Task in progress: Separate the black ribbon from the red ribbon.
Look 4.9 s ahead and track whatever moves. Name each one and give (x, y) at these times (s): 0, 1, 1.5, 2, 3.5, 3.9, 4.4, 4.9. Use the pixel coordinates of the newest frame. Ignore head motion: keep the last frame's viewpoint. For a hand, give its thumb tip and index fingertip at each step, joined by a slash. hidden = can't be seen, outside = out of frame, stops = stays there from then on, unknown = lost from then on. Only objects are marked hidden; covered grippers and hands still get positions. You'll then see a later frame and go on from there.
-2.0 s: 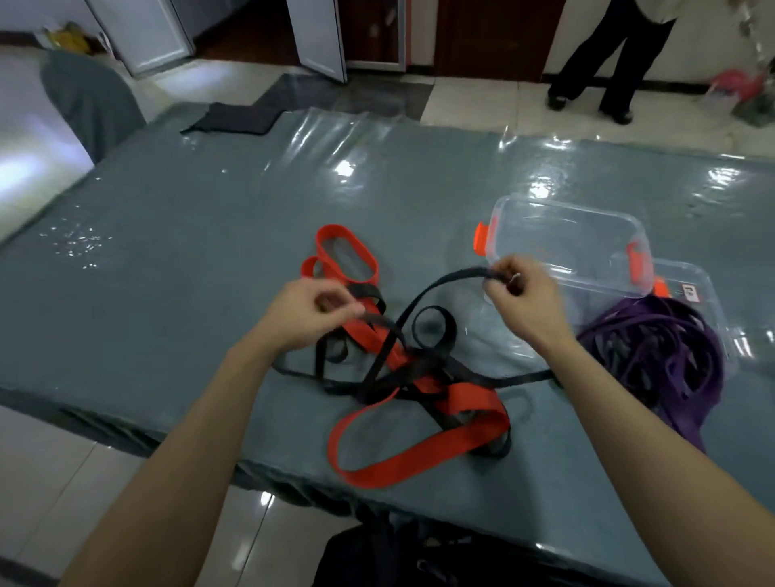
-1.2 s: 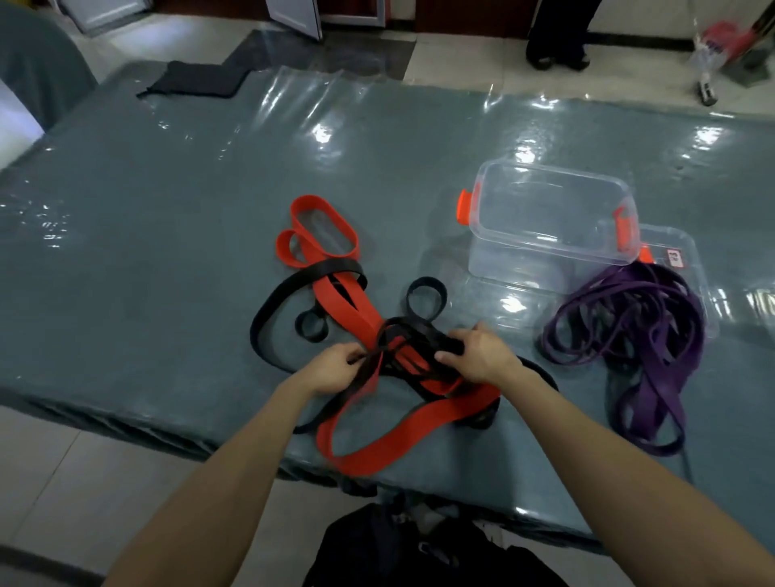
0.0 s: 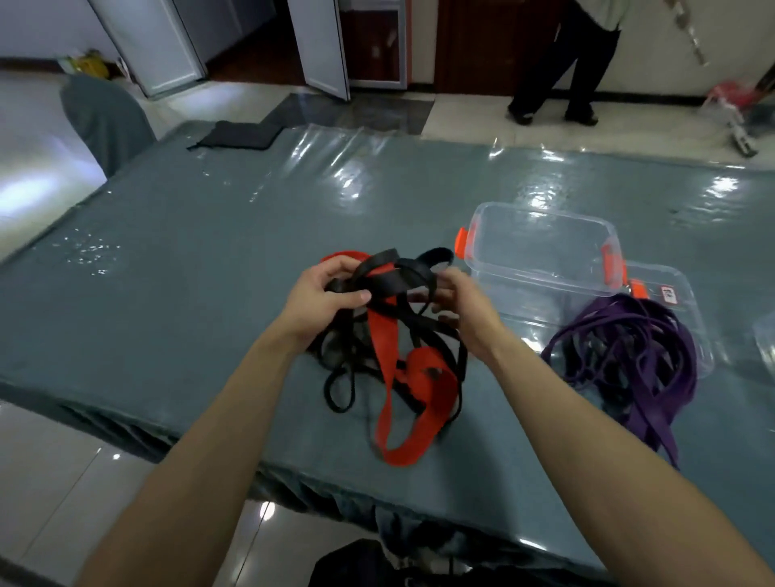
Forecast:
red ribbon: (394, 351) (361, 368) (370, 300) (384, 340) (360, 311) (369, 311) (363, 311) (323, 278)
wide black ribbon: (387, 290) (405, 257) (365, 189) (420, 203) (391, 367) (414, 375) (399, 365) (437, 277)
thin black ribbon: (351, 363) (327, 404) (367, 354) (365, 412) (352, 386) (352, 386) (348, 362) (337, 330)
left hand: (367, 301)/(368, 280) (415, 267)/(399, 241) (376, 107)/(382, 93) (420, 283)/(423, 246) (340, 356)/(313, 331) (353, 306)/(344, 342) (335, 323)/(326, 336) (237, 234)/(245, 243)
right hand: (430, 272)/(421, 284) (416, 132)/(412, 142) (466, 171)/(501, 142) (430, 155)/(437, 150) (359, 345)/(402, 313) (418, 370)/(425, 346) (393, 330)/(395, 332) (426, 234)/(426, 238)

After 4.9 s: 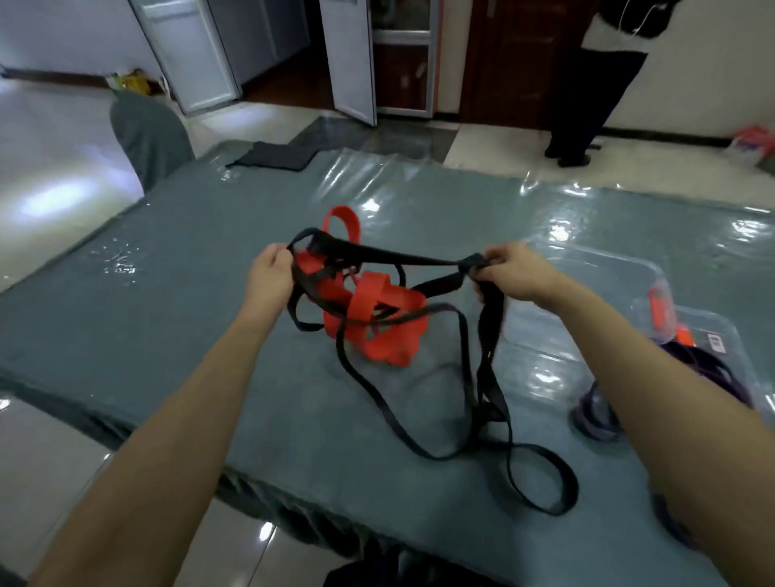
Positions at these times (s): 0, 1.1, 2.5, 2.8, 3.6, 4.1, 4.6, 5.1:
red ribbon: (369, 309) (365, 349) (416, 353) (413, 369) (405, 331) (362, 335) (383, 357) (377, 370)
wide black ribbon: (484, 315) (527, 375) (568, 413) (548, 431) (502, 409) (487, 389) (507, 409) (493, 412)
thin black ribbon: (381, 363) (373, 410) (420, 404) (420, 404) (424, 404) (376, 403) (379, 416) (364, 416)
left hand: (284, 259)/(292, 268) (364, 377)/(346, 366) (359, 213)/(343, 233) (404, 362)/(392, 358) (387, 293)/(385, 268) (311, 288)/(306, 258) (381, 435)/(378, 415) (380, 390)/(366, 420)
right hand: (474, 270)/(474, 273) (533, 334)/(529, 345) (611, 332)/(598, 349) (544, 382)/(546, 395) (458, 352)/(464, 346) (487, 336)/(494, 338) (448, 384)/(450, 349) (411, 406)/(400, 360)

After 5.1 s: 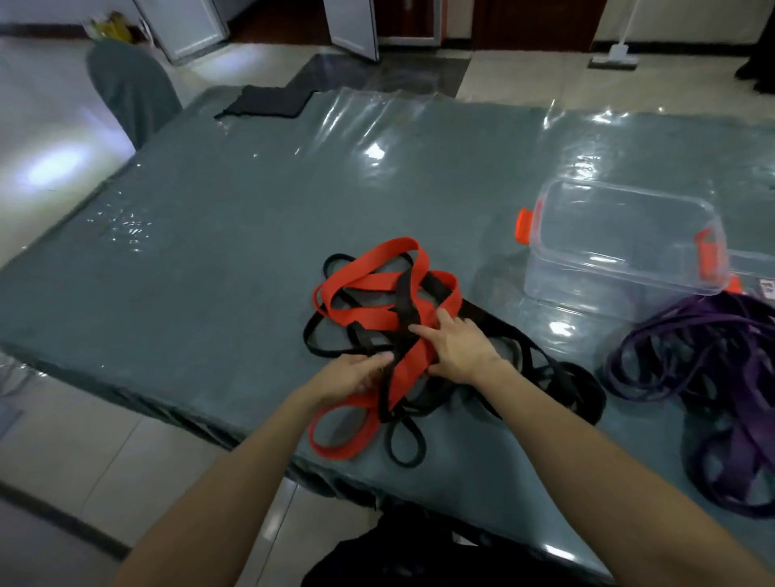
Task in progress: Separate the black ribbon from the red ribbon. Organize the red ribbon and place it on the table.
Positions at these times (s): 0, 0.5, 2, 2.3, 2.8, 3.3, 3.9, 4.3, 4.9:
red ribbon: (387, 333) (389, 286) (439, 153) (419, 189) (313, 187) (311, 164) outside outside outside
thin black ribbon: (375, 381) (376, 358) (362, 358) (362, 358) (362, 358) (362, 358) (362, 358) (362, 358) hidden
left hand: (392, 354)/(378, 385) (286, 337)/(292, 331) (450, 267)/(425, 224) (399, 254)/(393, 242) (329, 115)/(335, 85) (317, 38)/(311, 8) outside outside unknown
right hand: (426, 368)/(412, 320) (435, 295)/(456, 286) outside/(490, 19) (517, 37)/(524, 60) (352, 145)/(407, 57) (332, 134)/(347, 126) outside outside outside

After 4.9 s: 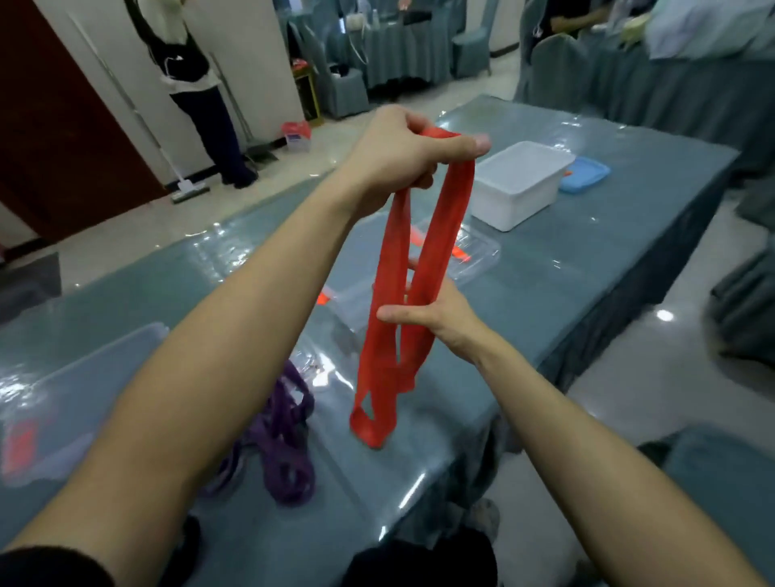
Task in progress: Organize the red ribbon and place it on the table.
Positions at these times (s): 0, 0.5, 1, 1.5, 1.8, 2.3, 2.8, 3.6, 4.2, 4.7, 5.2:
red ribbon: (400, 284) (512, 227) (557, 196) (584, 194) (586, 185) (606, 175) (608, 208) (609, 198) stops
blue lid with orange handle: (581, 173) (581, 173) (581, 173) (581, 173) (581, 173) (581, 173) (581, 173) (581, 173) (555, 176) (553, 179) (557, 174)
left hand: (488, 153)/(440, 164) (520, 134)/(477, 152) (506, 179)/(487, 182) (580, 206)/(549, 190) (568, 180)/(565, 191) (590, 167)/(587, 173) (622, 197)/(564, 218) (639, 203)/(563, 207) (623, 212)/(573, 213) stops
right hand: (377, 321)/(391, 272) (508, 266)/(503, 247) (565, 216)/(550, 198) (579, 194)/(566, 190) (589, 182)/(585, 181) (604, 183)/(599, 185) (601, 185)/(594, 185) (583, 187)/(576, 182) (554, 185)/(555, 188) (543, 191)/(545, 195) (550, 187)/(553, 191)

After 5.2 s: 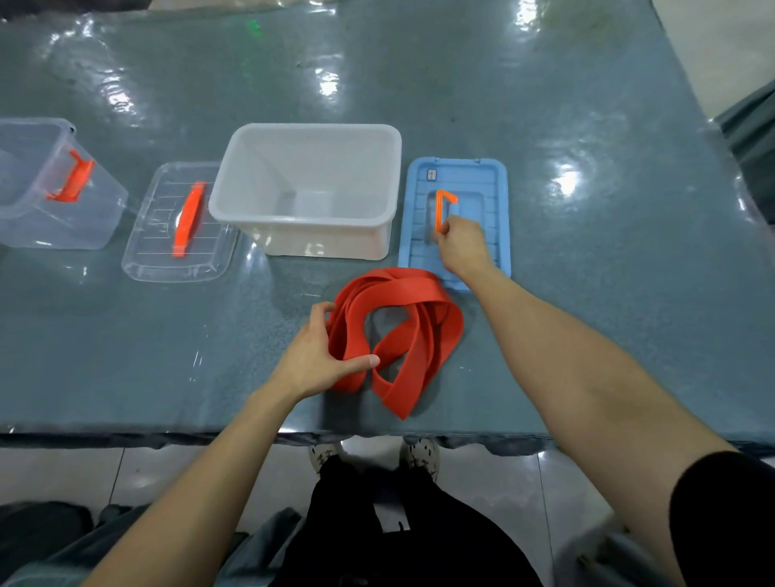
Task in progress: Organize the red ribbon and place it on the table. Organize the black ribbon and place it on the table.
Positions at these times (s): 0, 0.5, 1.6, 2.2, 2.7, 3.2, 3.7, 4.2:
red ribbon: (396, 335) (375, 338) hidden hidden hidden hidden hidden hidden
left hand: (381, 361)/(338, 308) (330, 326)/(321, 321) outside outside outside outside outside outside
right hand: (444, 235)/(446, 244) (408, 302)/(414, 293) outside outside outside outside outside outside

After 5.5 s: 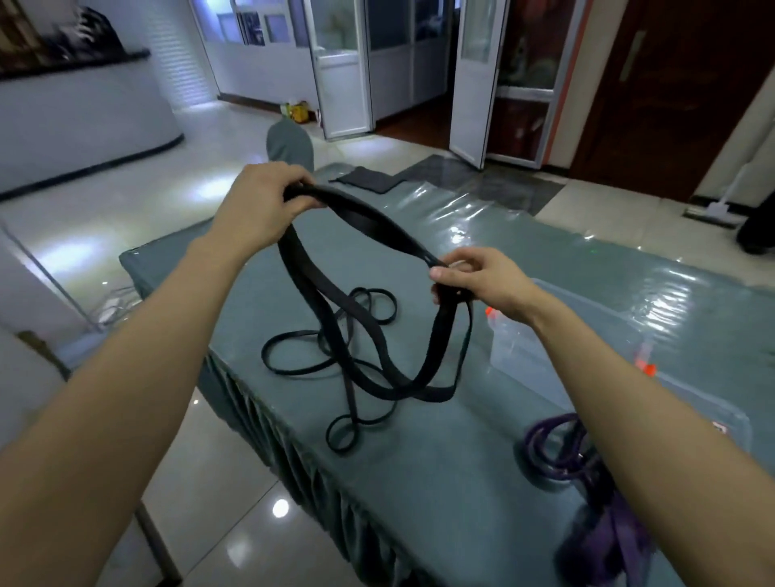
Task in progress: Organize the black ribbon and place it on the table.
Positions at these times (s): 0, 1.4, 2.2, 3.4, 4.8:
wide black ribbon: (375, 284) (581, 293) (514, 321) (544, 262) (747, 507)
left hand: (324, 203)/(314, 196) (557, 362)/(541, 339) (542, 295)/(577, 224) (529, 285)/(483, 270) (613, 308)/(607, 322)
right hand: (429, 275)/(437, 275) outside (558, 320)/(550, 240) (652, 295)/(660, 293) outside/(769, 564)

